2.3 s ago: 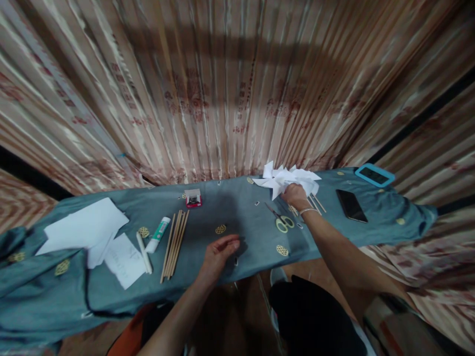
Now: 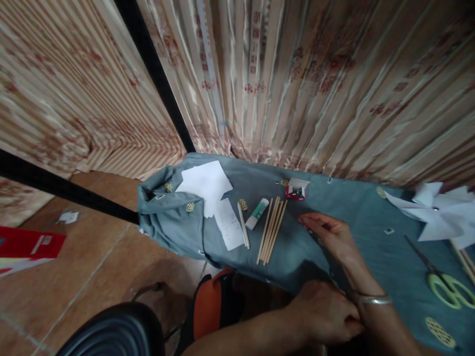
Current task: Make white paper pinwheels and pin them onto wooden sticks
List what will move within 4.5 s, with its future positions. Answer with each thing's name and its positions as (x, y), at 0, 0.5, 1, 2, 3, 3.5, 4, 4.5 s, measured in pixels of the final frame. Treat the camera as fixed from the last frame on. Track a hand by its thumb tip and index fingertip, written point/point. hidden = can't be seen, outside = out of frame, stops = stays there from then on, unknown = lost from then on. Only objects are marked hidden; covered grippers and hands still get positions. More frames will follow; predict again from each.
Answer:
square sheet of white paper: (208, 182) (208, 182) (208, 182) (205, 182) (261, 199) (455, 242) (363, 260) (367, 263)

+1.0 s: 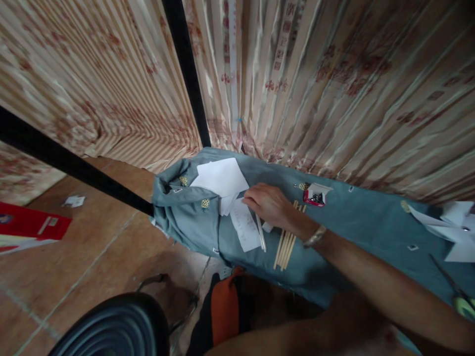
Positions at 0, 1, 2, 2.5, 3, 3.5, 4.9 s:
square sheet of white paper: (226, 179) (223, 178) (299, 203) outside (402, 279) (401, 281) (401, 293)
right hand: (244, 200)/(246, 205) (242, 192)/(239, 199) (334, 207)/(326, 207) outside (410, 321)/(386, 304) (386, 314)/(379, 304) (409, 314)/(394, 308)

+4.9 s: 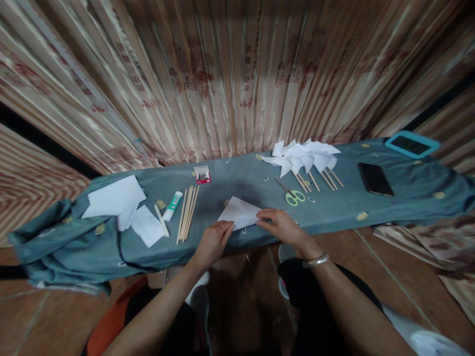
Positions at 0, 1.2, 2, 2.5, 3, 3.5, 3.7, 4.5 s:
left hand: (234, 226)/(237, 230) (239, 246)/(244, 223) (243, 248)/(243, 223) (242, 247)/(243, 223) (241, 246)/(243, 222) (239, 248)/(242, 224) (234, 253)/(237, 226) unknown
right hand: (257, 222)/(254, 224) (253, 211)/(253, 212) (253, 209)/(253, 212) (253, 209)/(253, 211) (245, 218)/(252, 201) (266, 213)/(269, 200) (269, 213)/(270, 202) (246, 222)/(252, 206)

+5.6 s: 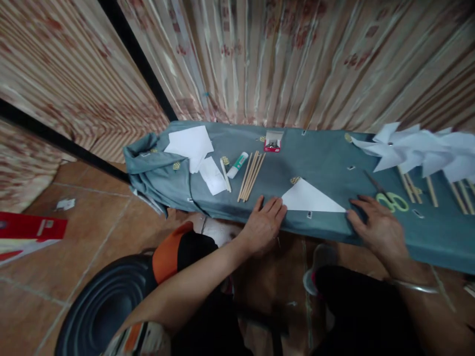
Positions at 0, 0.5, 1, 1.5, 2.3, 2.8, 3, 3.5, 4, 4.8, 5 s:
square sheet of white paper: (308, 198) (303, 197) (304, 195) (306, 195) (302, 193) (299, 198) (299, 198) (300, 198) (301, 199) (310, 207) (311, 207)
left hand: (278, 223)/(286, 208) (283, 216)/(287, 210) (281, 219)/(285, 209) (268, 221)/(282, 205) (267, 233)/(275, 210) (282, 226)/(280, 199) (284, 227)/(284, 201) (291, 233)/(289, 209) (295, 233)/(291, 209) (299, 226)/(287, 207) (306, 220)/(290, 204)

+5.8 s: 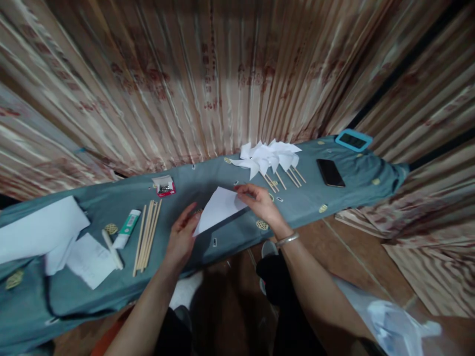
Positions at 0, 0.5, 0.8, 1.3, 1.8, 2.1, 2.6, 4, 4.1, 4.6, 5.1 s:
square sheet of white paper: (221, 207) (209, 211) (207, 217) (207, 223) (197, 214) (207, 222) (217, 227) (216, 227) (216, 228) (214, 227) (211, 227)
left hand: (201, 213)/(196, 204) (192, 225)/(193, 213) (196, 237)/(210, 231) (201, 238)/(201, 228) (197, 227)/(196, 224) (192, 226)/(183, 209) (195, 235)/(204, 230) (198, 238)/(203, 238) (198, 239)/(202, 239) (196, 240)/(200, 225) (227, 263)/(226, 236)
right hand: (238, 195)/(238, 195) (226, 203)/(229, 203) (229, 206)/(231, 206) (228, 217)/(221, 211) (217, 231)/(209, 230) (224, 236)/(215, 237) (238, 239)/(229, 238) (235, 226)/(239, 233) stops

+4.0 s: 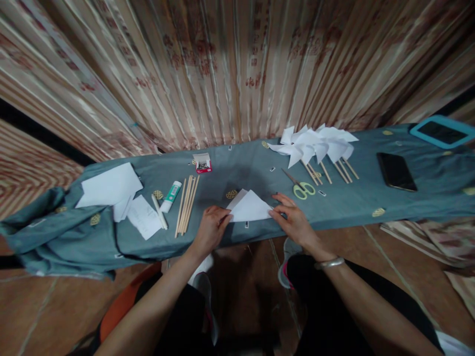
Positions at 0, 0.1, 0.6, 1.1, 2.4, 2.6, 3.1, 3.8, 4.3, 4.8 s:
left hand: (231, 215)/(234, 216) (231, 216)/(234, 217) (229, 216)/(234, 203) (256, 244)/(258, 219) stops
right hand: (269, 211)/(271, 219) (269, 210)/(272, 219) (266, 209)/(272, 219) (266, 208)/(272, 218) (263, 206)/(270, 216) (260, 210)/(266, 208) (259, 213)/(265, 205) (265, 214)/(267, 205) (282, 210)/(276, 204) (246, 211)/(236, 201)

